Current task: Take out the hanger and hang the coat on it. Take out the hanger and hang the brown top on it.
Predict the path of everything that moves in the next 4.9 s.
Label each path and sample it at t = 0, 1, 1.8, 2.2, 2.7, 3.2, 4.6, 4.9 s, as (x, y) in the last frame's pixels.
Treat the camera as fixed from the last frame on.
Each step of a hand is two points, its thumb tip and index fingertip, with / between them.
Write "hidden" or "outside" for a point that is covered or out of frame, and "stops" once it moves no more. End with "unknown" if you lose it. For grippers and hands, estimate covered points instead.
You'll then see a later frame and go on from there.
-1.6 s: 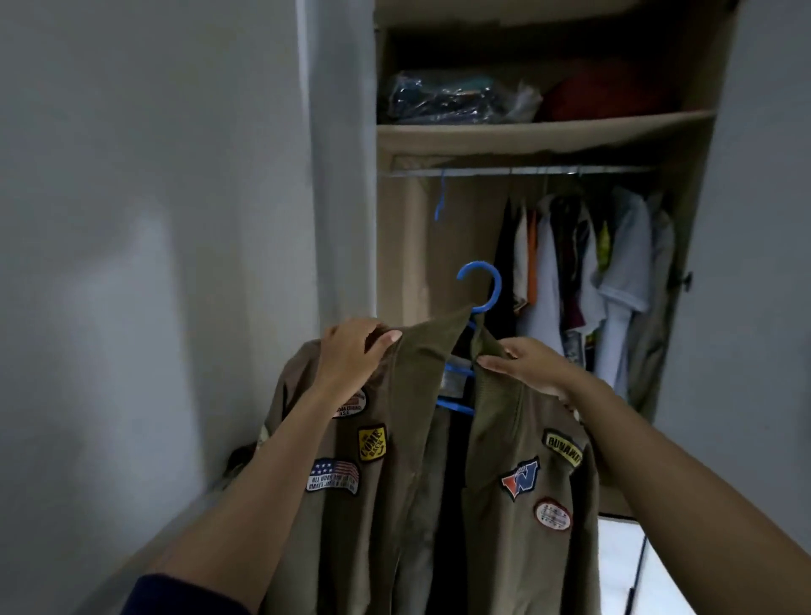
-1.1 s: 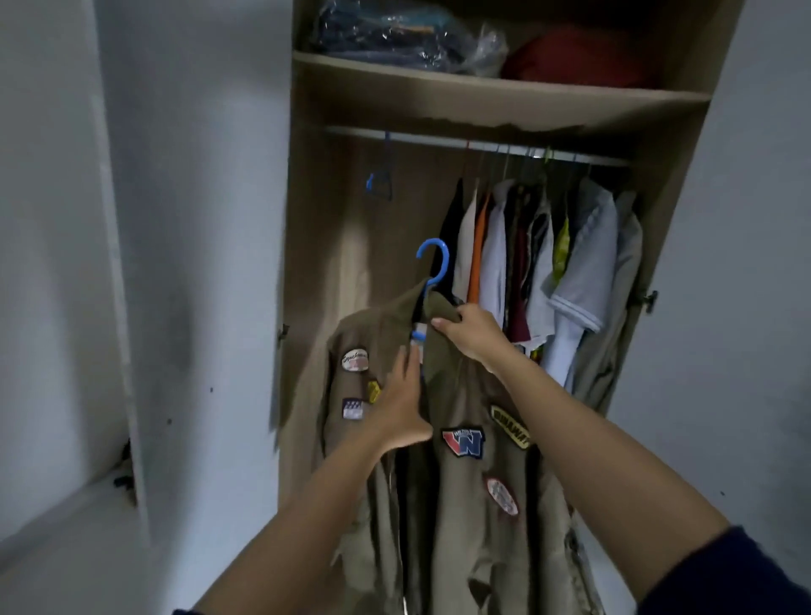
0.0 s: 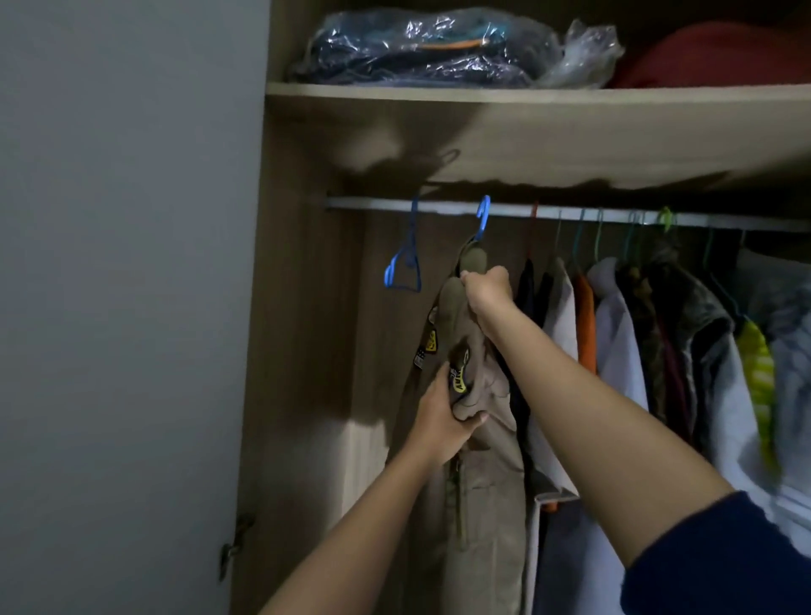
khaki jacket with patches: (459, 444) (462, 369) (415, 366) (429, 360) (429, 360) (429, 360) hidden hidden
blue plastic hanger: (405, 260) (405, 260) (400, 259) (410, 268) (400, 262) (376, 344) hidden hidden
left hand: (488, 413)/(458, 362) (474, 356)/(464, 323) (369, 309)/(391, 316) (403, 293)/(414, 295) (389, 298)/(394, 294) (368, 409)/(365, 397) unknown
right hand: (467, 271)/(484, 275) (465, 259)/(479, 249) (374, 249)/(383, 254) (401, 255)/(403, 254) (403, 263)/(400, 264) (391, 347)/(390, 357) unknown

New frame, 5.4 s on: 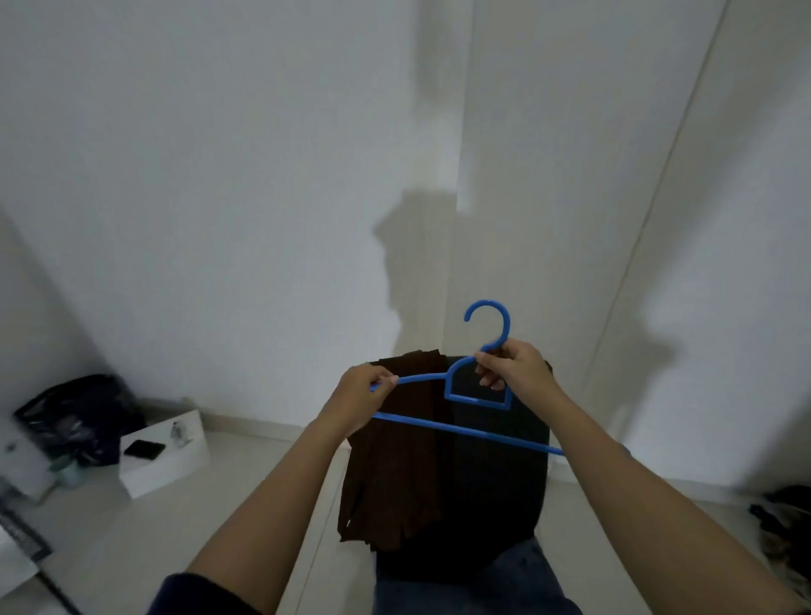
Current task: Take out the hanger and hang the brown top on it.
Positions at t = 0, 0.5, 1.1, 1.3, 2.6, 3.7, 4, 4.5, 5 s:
blue plastic hanger: (479, 384) (480, 309) (460, 358) (452, 367) (713, 360) (688, 399) (661, 374) (712, 416) (625, 377)
brown long-sleeved top: (395, 457) (406, 434) (401, 403) (391, 413) (560, 470) (476, 436) (466, 466) (502, 477) (451, 458)
left hand: (395, 376)/(396, 379) (384, 358)/(377, 378) (415, 366)/(403, 372) (409, 372)/(405, 375) (514, 379)/(505, 344) (530, 292)/(529, 285) (416, 349)/(427, 353) (474, 313)/(482, 314) (485, 288)/(488, 290)
right hand: (477, 352)/(476, 355) (484, 293)/(480, 289) (427, 328)/(441, 331) (416, 338)/(429, 339) (659, 279)/(676, 264) (636, 303)/(639, 306) (645, 285)/(642, 284) (639, 332)/(636, 348) (605, 312)/(609, 337)

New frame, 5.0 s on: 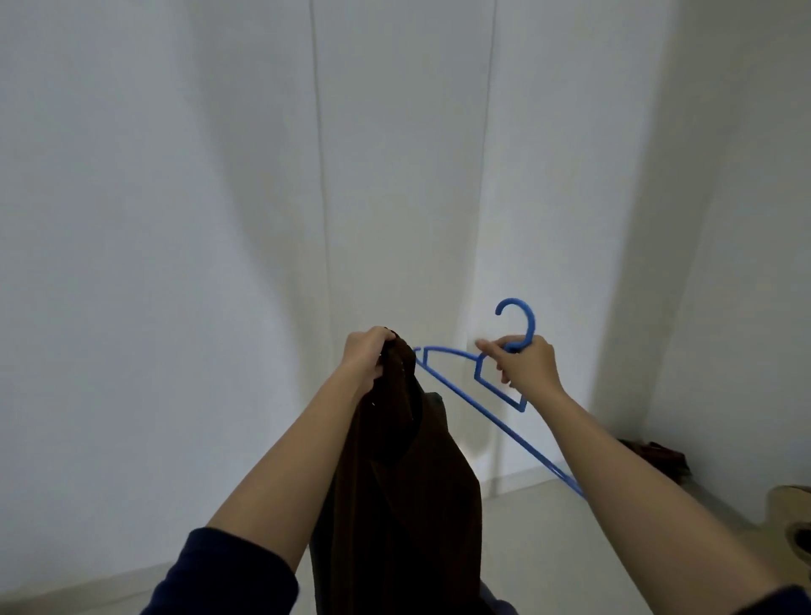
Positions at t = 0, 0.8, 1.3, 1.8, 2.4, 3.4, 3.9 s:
blue plastic hanger: (502, 380) (456, 277) (431, 339) (416, 333) (432, 342) (433, 372) (442, 359)
brown long-sleeved top: (399, 488) (394, 478) (370, 474) (353, 477) (397, 497) (402, 511) (407, 520)
left hand: (391, 339)/(394, 341) (381, 328)/(375, 335) (349, 298)/(350, 300) (349, 274)/(356, 283) (316, 325)/(312, 327) (355, 360)/(359, 358) (364, 361)/(359, 374)
right hand: (479, 339)/(485, 355) (501, 241)/(481, 248) (465, 307)/(445, 332) (444, 303)/(438, 326) (436, 294)/(451, 332) (423, 331)/(450, 360) (432, 317)/(449, 340)

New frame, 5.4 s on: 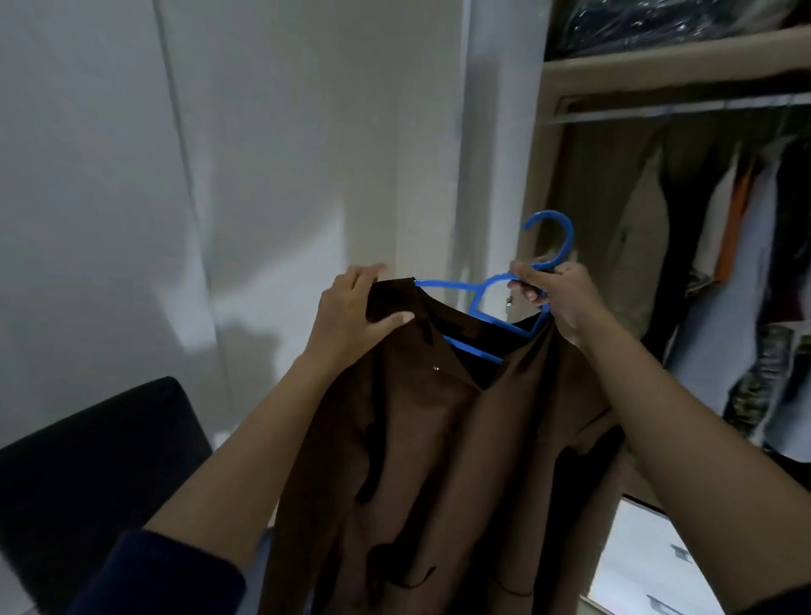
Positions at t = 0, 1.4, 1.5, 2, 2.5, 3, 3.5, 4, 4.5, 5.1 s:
blue plastic hanger: (504, 304) outside outside outside outside (755, 307) outside outside (785, 310) (664, 246)
brown long-sleeved top: (450, 476) outside outside (767, 588) (725, 567) (712, 548) (734, 582) (776, 599) (717, 515) (632, 383)
left hand: (409, 315)/(386, 270) (700, 355)/(686, 360) (704, 355)/(691, 364) (714, 316)/(692, 330) (755, 324)/(713, 347) (687, 275)/(671, 304) (739, 325)/(713, 345) (672, 362)/(643, 363) (646, 295)/(639, 302) (591, 247)/(593, 248)
right hand: (510, 265)/(513, 277) outside outside outside outside outside outside outside outside (810, 309)/(804, 308)

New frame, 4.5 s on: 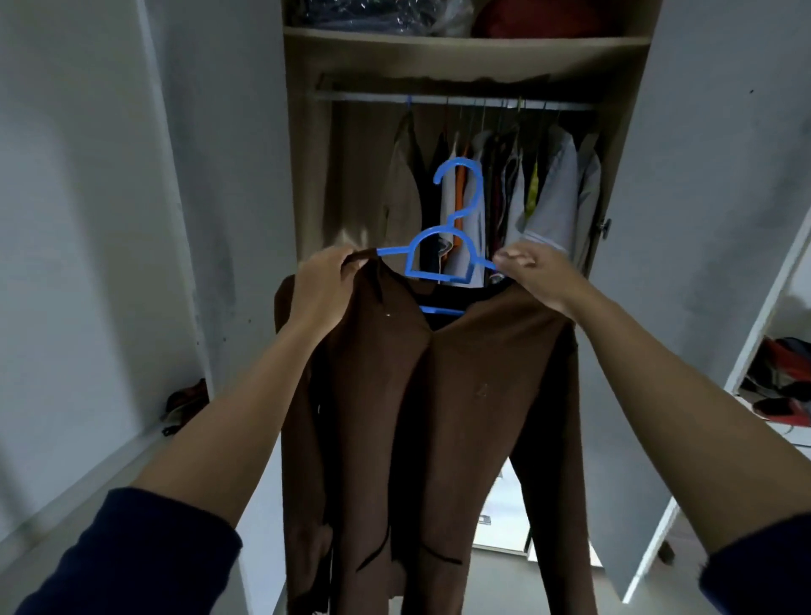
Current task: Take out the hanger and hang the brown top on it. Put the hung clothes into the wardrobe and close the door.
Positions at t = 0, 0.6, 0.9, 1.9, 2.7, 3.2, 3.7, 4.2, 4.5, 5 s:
blue plastic hanger: (441, 255) (390, 215) (399, 187) (364, 145) (363, 118) (368, 132) (370, 124) stops
brown long-sleeved top: (424, 437) (386, 345) (388, 298) (362, 250) (365, 201) (371, 213) (361, 231) stops
left hand: (358, 255)/(357, 263) (334, 216)/(338, 218) (352, 190)/(354, 192) (387, 237)/(358, 205) (361, 187)/(364, 173) (366, 203)/(369, 193) (371, 211)/(366, 204) (416, 206)/(419, 198) (496, 233)/(502, 226) (759, 216)/(781, 199)
right hand: (497, 259)/(494, 265) (494, 259)/(492, 259) (454, 195)/(448, 201) (369, 155)/(367, 157) (358, 119)/(361, 124) (362, 136)/(366, 140) (383, 170)/(382, 163) (457, 185)/(456, 180) (546, 216)/(546, 209) outside

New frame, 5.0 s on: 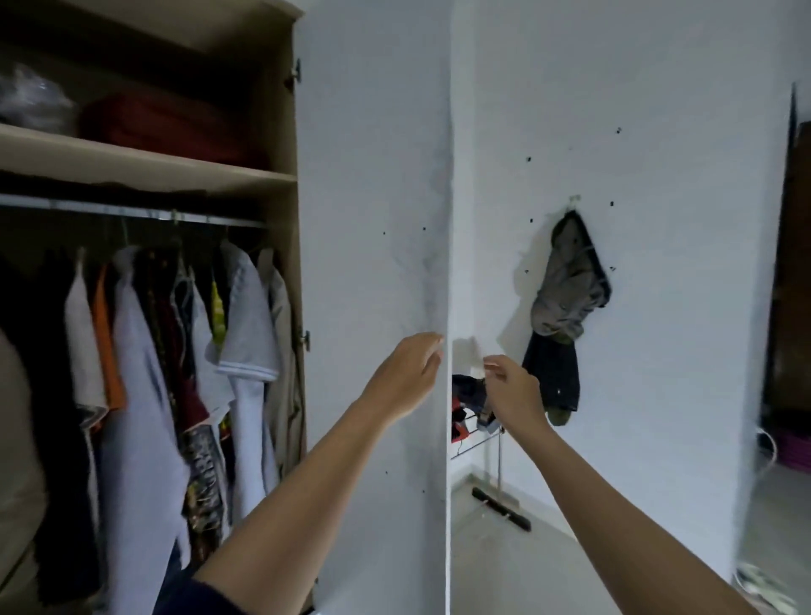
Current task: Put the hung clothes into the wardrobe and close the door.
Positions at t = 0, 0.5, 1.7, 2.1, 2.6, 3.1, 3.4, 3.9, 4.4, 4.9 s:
mirrored wardrobe door: (376, 304) (385, 323) (234, 357) (220, 307) (225, 297) stops
left hand: (438, 347)/(443, 329) (461, 367)/(452, 360) (203, 383)/(197, 372) (144, 328)/(148, 310) (136, 329)/(126, 304) (134, 331)/(121, 307) (132, 344)/(117, 318) outside unknown
right hand: (494, 373)/(484, 360) (453, 404)/(448, 403) (205, 446)/(205, 428) (190, 361)/(181, 333) (179, 341)/(180, 315) (178, 342)/(180, 315) (184, 367)/(175, 329) outside unknown

